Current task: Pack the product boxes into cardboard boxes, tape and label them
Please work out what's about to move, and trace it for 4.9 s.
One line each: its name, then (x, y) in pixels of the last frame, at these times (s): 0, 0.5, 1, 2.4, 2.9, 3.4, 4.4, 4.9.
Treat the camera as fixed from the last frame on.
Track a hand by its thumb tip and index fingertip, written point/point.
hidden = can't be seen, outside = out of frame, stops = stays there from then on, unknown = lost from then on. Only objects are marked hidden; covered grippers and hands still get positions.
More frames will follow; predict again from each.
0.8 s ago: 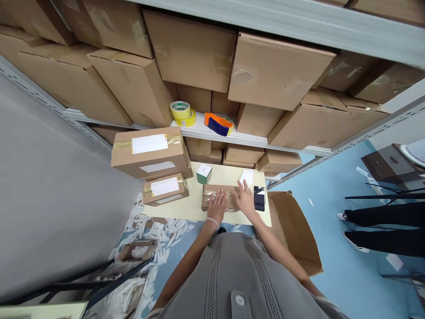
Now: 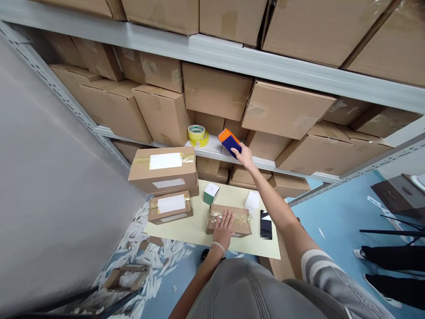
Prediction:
small brown cardboard box: (229, 221) (230, 219) (231, 219) (230, 229) (230, 227) (231, 225) (239, 216) (236, 223)
orange and blue tape dispenser: (230, 143) (254, 206) (250, 214) (238, 215) (236, 217) (233, 214) (244, 211) (239, 218)
left hand: (230, 229)/(235, 215) (233, 231)/(235, 215) (230, 208)/(238, 211) (216, 225)/(214, 232) (218, 223)/(220, 226) (226, 232)/(218, 214) (229, 229)/(231, 201) (220, 231)/(226, 209)
right hand: (231, 148)/(234, 146) (260, 195)/(257, 206) (255, 203)/(262, 214) (242, 205)/(251, 214) (239, 207)/(248, 214) (238, 204)/(246, 212) (248, 201)/(252, 209) (242, 205)/(247, 213)

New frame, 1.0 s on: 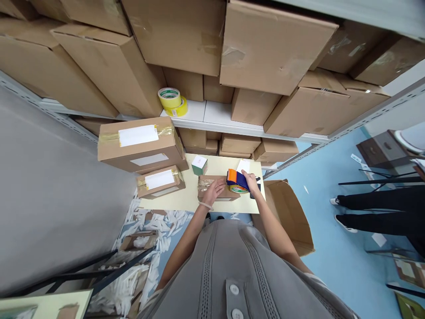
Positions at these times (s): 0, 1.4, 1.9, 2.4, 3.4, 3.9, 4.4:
small brown cardboard box: (218, 188) (219, 196) (220, 195) (220, 193) (228, 184) (225, 190) (215, 192)
orange and blue tape dispenser: (238, 182) (226, 183) (224, 186) (222, 183) (233, 179) (228, 186) (253, 182)
left hand: (217, 178)/(225, 180) (205, 195)/(204, 200) (208, 192)/(210, 194) (216, 199)/(207, 185) (219, 196)/(219, 171) (210, 199)/(215, 179) (201, 204)/(204, 184)
right hand: (242, 171)/(249, 180) (230, 174)/(238, 182) (226, 176)/(235, 182) (225, 173)/(234, 179) (235, 170)/(240, 176) (230, 174)/(235, 181) (252, 174)/(257, 181)

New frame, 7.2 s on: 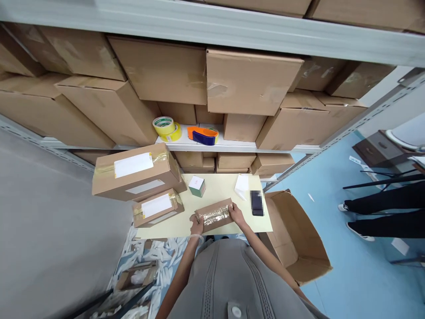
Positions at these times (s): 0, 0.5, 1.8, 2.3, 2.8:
small brown cardboard box: (215, 215) (230, 205) (223, 203) (218, 211) (201, 282)
right hand: (231, 205)/(230, 203) (256, 192)/(250, 194) (252, 200)/(246, 198) (236, 217)/(234, 215) (198, 292)/(202, 288)

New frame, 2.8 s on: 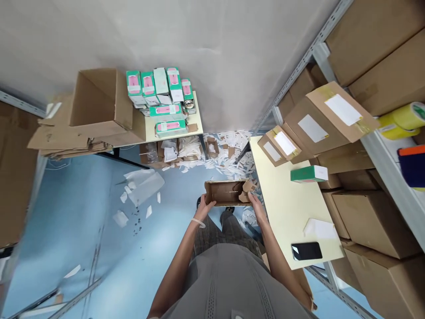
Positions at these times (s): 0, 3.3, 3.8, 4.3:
small brown cardboard box: (228, 193) (289, 199) stops
large empty open cardboard box: (106, 106) (51, 161) (132, 195) hidden
left hand: (214, 200)/(208, 194) (63, 210)/(68, 198) (131, 214)/(134, 213) unknown
right hand: (249, 194)/(247, 196) (214, 183)/(220, 186) (201, 199)/(204, 202) (206, 211)/(207, 215)

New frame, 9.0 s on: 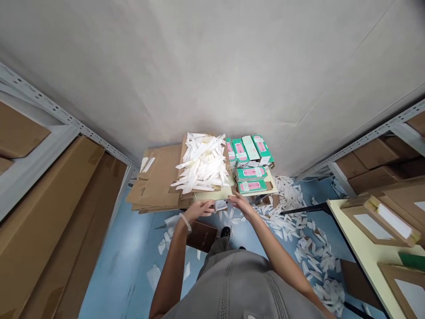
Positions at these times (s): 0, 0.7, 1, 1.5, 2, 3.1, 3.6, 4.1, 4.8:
handful of white paper strips: hidden (193, 142) (178, 134) (223, 170) (320, 195) outside outside outside (398, 217)
left hand: (210, 200)/(210, 199) (184, 149)/(186, 151) (171, 153)/(174, 153) (213, 194)/(214, 189) (295, 212)/(295, 208) outside outside outside (412, 229)/(392, 226)
right hand: (230, 196)/(230, 192) (277, 234)/(277, 232) (272, 224)/(270, 225) (223, 168)/(234, 155) (328, 189)/(317, 189) outside outside outside outside

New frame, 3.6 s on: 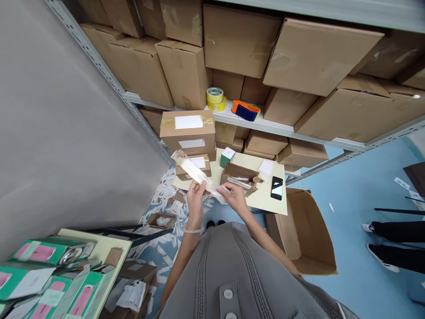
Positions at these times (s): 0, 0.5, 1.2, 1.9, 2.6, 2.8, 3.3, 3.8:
handful of white paper strips: (197, 175) (194, 183) (162, 199) (194, 212) (193, 217) (187, 208) (173, 208) (186, 220)
left hand: (207, 181)/(205, 184) (199, 187)/(197, 189) (173, 199)/(171, 204) (189, 213)/(185, 210) (177, 216)/(191, 208) (192, 214)/(190, 207) (169, 214)/(170, 212) (183, 222)/(185, 224)
right hand: (218, 188)/(217, 193) (213, 198)/(203, 200) (241, 169)/(239, 167) (194, 200)/(192, 208) (187, 211)/(182, 193) (187, 207)/(183, 190) (194, 188)/(198, 191) (184, 207)/(185, 205)

